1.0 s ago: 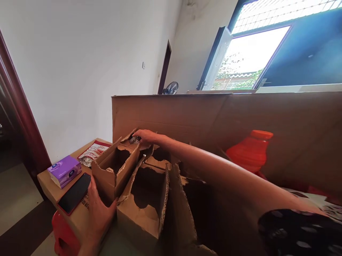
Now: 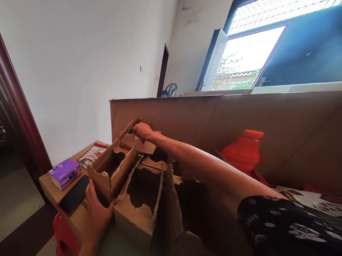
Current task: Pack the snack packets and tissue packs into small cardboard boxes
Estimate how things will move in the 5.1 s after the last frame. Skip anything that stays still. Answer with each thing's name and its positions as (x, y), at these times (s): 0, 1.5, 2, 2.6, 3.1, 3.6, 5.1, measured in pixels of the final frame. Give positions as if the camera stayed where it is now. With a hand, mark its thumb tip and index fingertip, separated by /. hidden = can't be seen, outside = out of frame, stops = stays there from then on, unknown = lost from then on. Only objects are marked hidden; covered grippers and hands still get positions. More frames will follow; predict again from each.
long brown cardboard box: (195, 215) (195, 215) (195, 215) (195, 215) outside hidden hidden

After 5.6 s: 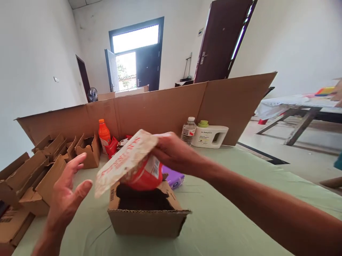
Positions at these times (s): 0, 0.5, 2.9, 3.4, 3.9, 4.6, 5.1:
long brown cardboard box: (145, 210) (145, 210) hidden hidden (163, 230) (157, 220) (154, 211)
beige and red snack pouch: (131, 165) (120, 178) hidden hidden (158, 228) (158, 228) hidden
white Super Meal packet: hidden hidden (126, 144) (127, 134) (132, 155) (146, 217) (146, 217)
left hand: (90, 180)/(87, 161) (107, 177)/(100, 187) unknown
right hand: (143, 146)/(150, 155) (131, 167)/(123, 168) (132, 145)/(133, 145) (133, 134)/(132, 134) unknown

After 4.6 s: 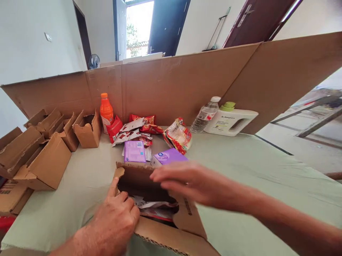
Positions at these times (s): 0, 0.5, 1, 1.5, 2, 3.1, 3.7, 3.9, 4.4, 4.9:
long brown cardboard box: (158, 206) (154, 196) (152, 187) (157, 209) (154, 203) (151, 188) (158, 211) (159, 215) (157, 211) (156, 209)
white Super Meal packet: (133, 125) (131, 124) (137, 105) (163, 184) (148, 194) (149, 205) stops
white Super Meal packet: (126, 137) (126, 137) (126, 137) (126, 137) (126, 137) (136, 111) (169, 185) (157, 194) (140, 188) (133, 190)
right hand: (159, 177)/(151, 179) (143, 122)/(136, 121) (145, 107)/(144, 113) (198, 184)/(174, 179) (168, 195)/(164, 205) (140, 110)/(141, 116) (204, 192)/(176, 185) (190, 196)/(160, 187) (165, 192)/(158, 193) (146, 190)/(138, 188)

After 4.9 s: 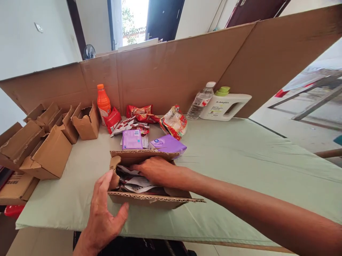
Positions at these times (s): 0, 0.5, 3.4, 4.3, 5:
long brown cardboard box: (150, 183) (149, 181) (147, 175) (150, 178) (149, 192)
white Super Meal packet: (131, 173) (145, 170) (145, 170) hidden hidden
left hand: (118, 197)/(110, 173) (113, 186)/(110, 169) (121, 188)/(122, 167) (120, 187)/(127, 171) (112, 210)/(121, 195)
right hand: (143, 172)/(135, 171) (171, 168)/(156, 152) (175, 174)/(155, 154) (173, 206)/(158, 168) (181, 221)/(156, 182)

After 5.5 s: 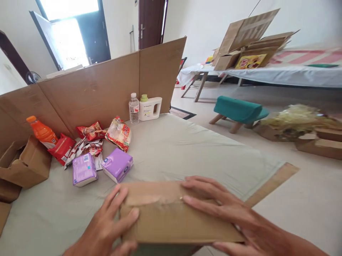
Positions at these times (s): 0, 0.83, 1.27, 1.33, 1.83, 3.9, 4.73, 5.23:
long brown cardboard box: (171, 213) (174, 150) (176, 130) stops
small brown cardboard box: (26, 164) (26, 164) (26, 164) (26, 164) (11, 193) (89, 233) (102, 233) (113, 234)
red and cream snack bag: (119, 134) (119, 134) (119, 134) (119, 134) (119, 134) (122, 113) (66, 208) (62, 251)
left hand: (129, 233)/(139, 209) (152, 215)/(154, 200) (31, 206)/(28, 189) (27, 191)/(21, 178) (8, 199)/(9, 198) unknown

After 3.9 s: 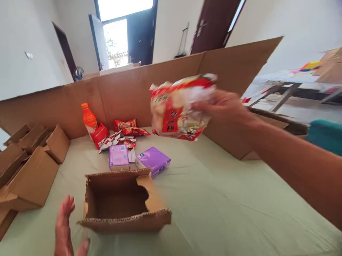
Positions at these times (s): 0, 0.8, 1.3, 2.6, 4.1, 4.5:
small brown cardboard box: (123, 203) (134, 207) (145, 212) (142, 206) (144, 212) (139, 213)
red and cream snack bag: (181, 108) (140, 163) (127, 193) (132, 204) (133, 211) hidden
right hand: (187, 107)/(186, 106) (145, 170)/(149, 162) (133, 181)/(145, 189) (155, 198)/(152, 206) (180, 212)/(166, 211) (166, 225)/(147, 189)

